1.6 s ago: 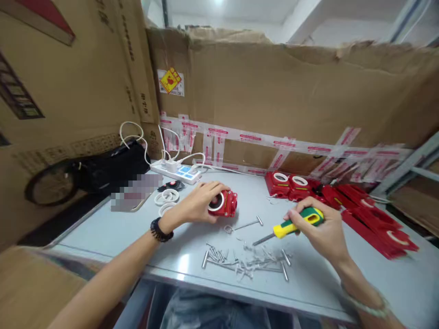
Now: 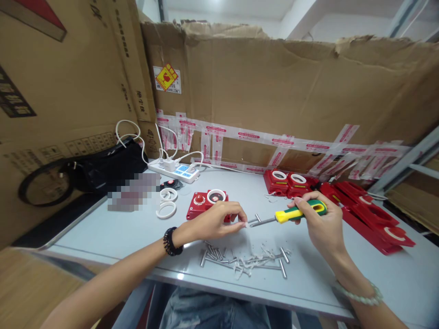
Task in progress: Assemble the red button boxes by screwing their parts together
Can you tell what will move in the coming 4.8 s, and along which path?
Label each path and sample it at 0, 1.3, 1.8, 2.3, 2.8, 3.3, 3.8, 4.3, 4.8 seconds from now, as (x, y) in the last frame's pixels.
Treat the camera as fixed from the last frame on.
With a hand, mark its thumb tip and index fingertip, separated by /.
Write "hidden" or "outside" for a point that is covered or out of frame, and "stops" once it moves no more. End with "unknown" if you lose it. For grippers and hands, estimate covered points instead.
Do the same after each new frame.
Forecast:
green and yellow screwdriver: (289, 214) (293, 212) (286, 209) (285, 208) (282, 210) (282, 209) (282, 210) (272, 206) (272, 207)
red button box with white ring: (208, 204) (208, 204) (213, 206) (220, 202) (221, 202) (221, 202) (220, 201) (213, 195) (215, 199)
left hand: (244, 226)/(245, 227) (246, 216)/(246, 217) (217, 220)/(222, 191) (218, 219)/(222, 189) (223, 223)/(223, 187) (223, 220)/(223, 187) (224, 220)/(223, 188) (219, 212)/(217, 183) (219, 217)/(220, 187)
right hand: (296, 198)/(301, 204) (304, 197)/(310, 204) (293, 194)/(298, 200) (291, 195)/(295, 201) (289, 196)/(293, 202) (290, 195)/(293, 203) (293, 200)/(297, 204) (283, 203)/(284, 203) (289, 199)/(290, 205)

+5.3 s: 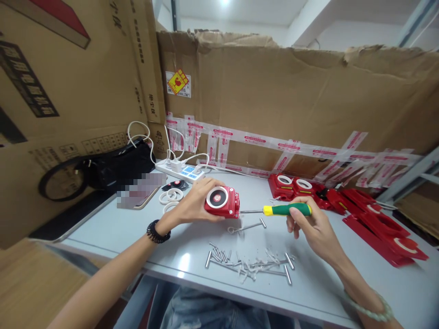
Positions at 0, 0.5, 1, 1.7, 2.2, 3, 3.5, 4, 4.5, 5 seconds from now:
green and yellow screwdriver: (276, 210) (280, 211) (277, 210) (275, 211) (271, 209) (274, 214) (273, 209) (278, 211) (282, 211) (339, 227)
red button box with white ring: (222, 201) (223, 199) (221, 197) (218, 195) (216, 192) (220, 200) (218, 197) (221, 198) (221, 197) (221, 195)
left hand: (224, 219)/(225, 190) (224, 215)/(225, 188) (219, 205)/(223, 187) (218, 201)/(220, 186) (215, 199)/(218, 182) (219, 206)/(224, 190) (216, 204)/(222, 187) (217, 206)/(222, 187) (220, 207)/(222, 186) (222, 208)/(223, 181)
right hand: (291, 208)/(292, 207) (300, 214)/(304, 207) (294, 208)/(299, 223) (286, 216)/(292, 212) (285, 219)/(285, 210) (289, 207)/(287, 220) (286, 211)/(286, 211) (296, 205)/(297, 219) (302, 206)/(299, 214) (339, 200)/(337, 206)

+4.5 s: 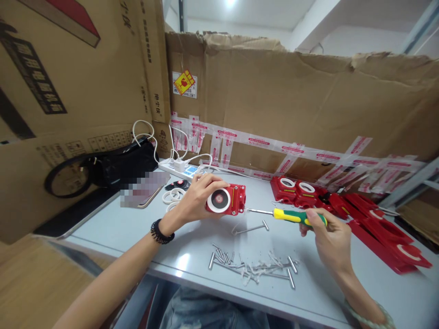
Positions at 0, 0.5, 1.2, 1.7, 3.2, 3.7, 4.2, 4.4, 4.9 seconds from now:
green and yellow screwdriver: (287, 215) (345, 233) (272, 206) (296, 204) (333, 199) (421, 242) (346, 228) (317, 222) (299, 203)
red button box with white ring: (226, 198) (228, 196) (256, 199) (265, 200) (276, 188) (277, 181) stops
red box base tray: (387, 250) (387, 250) (387, 250) (387, 250) (387, 250) (382, 247) (320, 239) (293, 236) (261, 224)
red box cover with round hole: (394, 239) (394, 239) (394, 239) (394, 239) (394, 239) (389, 233) (323, 225) (295, 222) (276, 196)
left hand: (224, 208)/(227, 187) (226, 210)/(228, 182) (239, 193)/(258, 189) (255, 189)/(270, 197) (261, 180)/(274, 172) (236, 195)/(246, 181) (225, 205)/(230, 194) (235, 211)/(239, 201) (245, 228)/(251, 200)
right hand: (308, 211)/(304, 218) (346, 205)/(343, 211) (269, 210)/(266, 209) (286, 203)/(289, 206) (321, 198)/(324, 200) (390, 239)/(409, 234) unknown

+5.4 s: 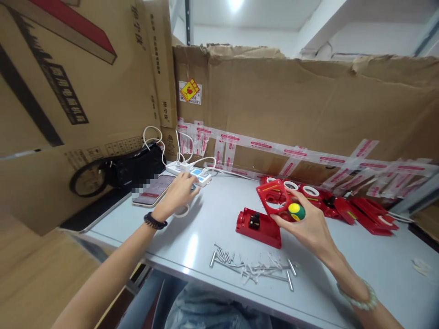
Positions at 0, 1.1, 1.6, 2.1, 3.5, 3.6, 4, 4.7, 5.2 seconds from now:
green and yellow screwdriver: (297, 212) (307, 216) (303, 222) (302, 224) (300, 223) (300, 223) (298, 223) (301, 223) (297, 226)
red box cover with round hole: (276, 200) (282, 208) (278, 207) (276, 205) (273, 208) (274, 208) (274, 207) (277, 203) (275, 198)
white plastic ring: hidden (269, 198) (265, 200) (264, 201) (259, 193) (261, 193) (263, 198) stops
left hand: (201, 189)/(201, 185) (274, 215)/(275, 188) (272, 218)/(266, 191) (270, 221)/(268, 196) (263, 199)/(264, 178) (264, 203)/(264, 180) (267, 213)/(265, 185) (267, 214)/(270, 186) (265, 211)/(265, 188)
right hand: (275, 214)/(285, 189) (284, 204)/(283, 206) (278, 213)/(282, 217) (278, 215)/(282, 218) (278, 210)/(280, 215) (278, 209)/(280, 214) (276, 211)/(279, 215) (277, 213)/(281, 218) (274, 218)/(275, 218)

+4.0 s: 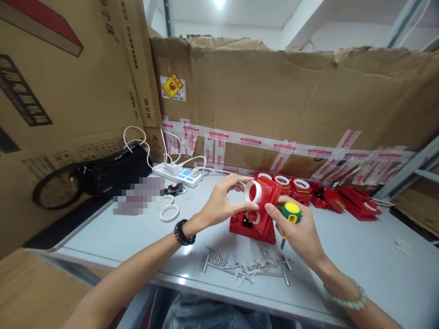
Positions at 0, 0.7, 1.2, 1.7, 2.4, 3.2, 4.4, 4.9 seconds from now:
green and yellow screwdriver: (290, 217) (292, 216) (288, 220) (291, 216) (289, 215) (291, 216) (291, 215) (273, 215)
red box cover with round hole: (264, 202) (266, 198) (263, 193) (260, 199) (259, 198) (265, 198) (262, 199) (211, 199)
white plastic ring: (253, 194) (255, 192) (253, 193) (253, 192) (252, 194) (254, 195) (253, 194) (215, 191)
left hand: (258, 208)/(255, 180) (258, 210)/(260, 180) (256, 207)/(255, 183) (258, 203)/(256, 177) (256, 203)/(256, 178) (256, 210)/(264, 186) (257, 212)/(262, 183) (216, 201)/(222, 184)
right hand: (267, 206)/(270, 210) (268, 208)/(273, 213) (265, 213)/(267, 213) (268, 205)/(272, 209) (266, 206)/(269, 209) (266, 208)/(270, 212) (266, 207)/(268, 211) (257, 216)/(258, 206)

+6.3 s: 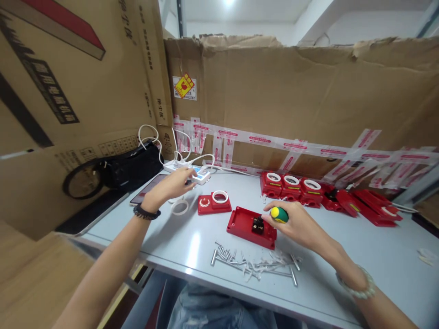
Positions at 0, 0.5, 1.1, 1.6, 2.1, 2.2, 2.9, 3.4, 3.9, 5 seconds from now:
green and yellow screwdriver: (280, 215) (284, 215) (285, 218) (293, 214) (288, 217) (287, 217) (288, 215) (295, 213) (295, 215) (290, 217)
black push-button block: hidden (184, 184) (194, 177) (266, 221) (266, 223) stops
black disc with red center: hidden hidden hidden hidden hidden hidden (188, 186) (217, 199) (261, 219) (262, 218)
left hand: (198, 185)/(198, 180) (189, 189)/(190, 181) (199, 180)/(196, 178) (263, 220)/(264, 217) (265, 224)/(264, 220) (266, 224)/(266, 217) (193, 192)/(193, 185) (239, 206)/(247, 195) (263, 226)/(269, 217) (259, 229)/(271, 209)
right hand: (266, 216)/(265, 216) (273, 215)/(271, 212) (271, 225)/(271, 210) (277, 226)/(274, 209) (274, 226)/(272, 212) (274, 227)/(271, 211) (273, 222)/(270, 209) (278, 222)/(274, 205) (279, 222)/(275, 206) (275, 227)/(271, 207)

